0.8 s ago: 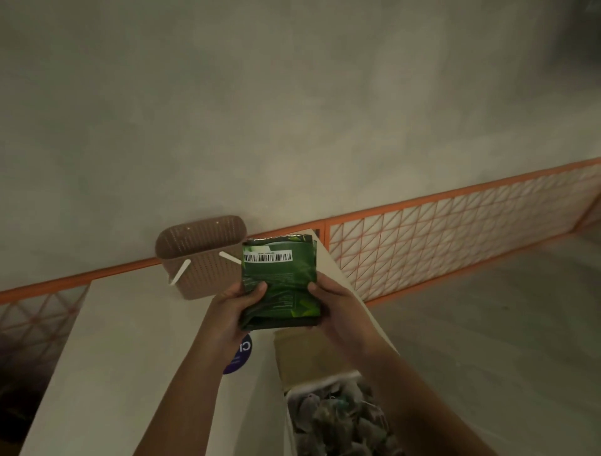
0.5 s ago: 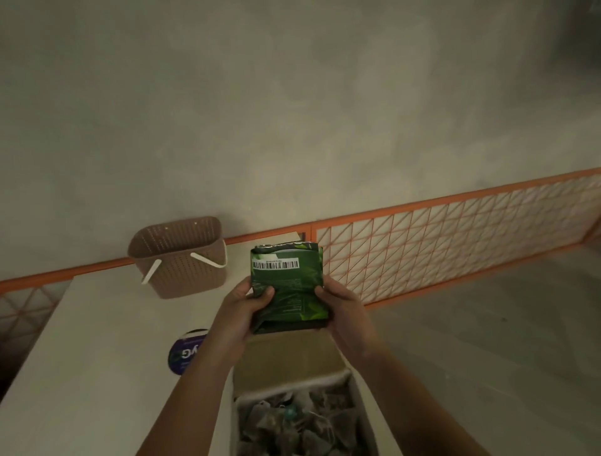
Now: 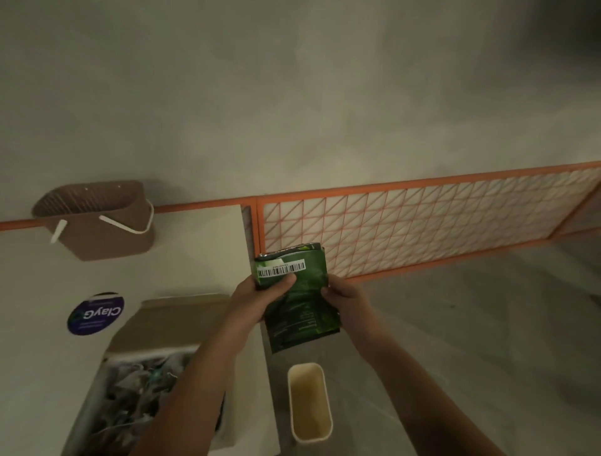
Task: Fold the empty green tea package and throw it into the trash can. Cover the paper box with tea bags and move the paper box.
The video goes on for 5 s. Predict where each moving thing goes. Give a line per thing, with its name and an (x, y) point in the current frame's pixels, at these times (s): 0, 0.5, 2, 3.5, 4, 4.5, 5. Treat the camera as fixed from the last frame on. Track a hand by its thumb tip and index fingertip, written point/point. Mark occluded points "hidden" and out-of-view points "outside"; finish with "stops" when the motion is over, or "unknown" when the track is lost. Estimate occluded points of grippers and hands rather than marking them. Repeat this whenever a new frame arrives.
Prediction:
green tea package: (298, 297) (334, 290) (319, 365) (309, 415) stops
brown paper box of tea bags: (146, 395) (146, 395) (146, 395) (146, 395) (146, 395) (146, 395) (174, 391)
left hand: (296, 277)/(289, 268) (306, 246)/(336, 272) (329, 369)/(295, 363) (311, 371)/(302, 371) (291, 327)/(285, 323) (156, 361)/(156, 349) (122, 344)/(121, 351)
right hand: (326, 293)/(310, 284) (365, 281)/(350, 273) (334, 356)/(330, 356) (319, 366)/(315, 355) (318, 326)/(314, 319) (241, 342)/(241, 338) (221, 324)/(220, 330)

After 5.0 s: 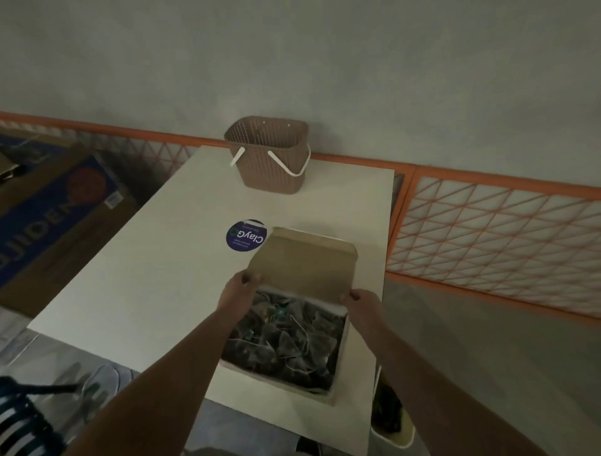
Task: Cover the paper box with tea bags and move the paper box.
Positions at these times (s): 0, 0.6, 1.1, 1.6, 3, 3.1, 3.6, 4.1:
brown paper box of tea bags: (285, 334) (292, 314) (294, 328) (294, 325) (245, 228) (246, 224) (248, 207) (255, 199)
left hand: (259, 274)/(256, 278) (246, 227)/(250, 223) (241, 302)/(235, 289) (243, 345)/(224, 325) (205, 236)/(209, 237) (205, 234)/(210, 232) (223, 215)/(218, 209) (225, 207)/(220, 202)
right hand: (344, 296)/(340, 301) (331, 235)/(337, 230) (349, 302)/(348, 294) (342, 342)/(362, 323) (276, 242)/(285, 236) (274, 238)/(286, 234) (272, 227)/(277, 216) (280, 220)/(290, 209)

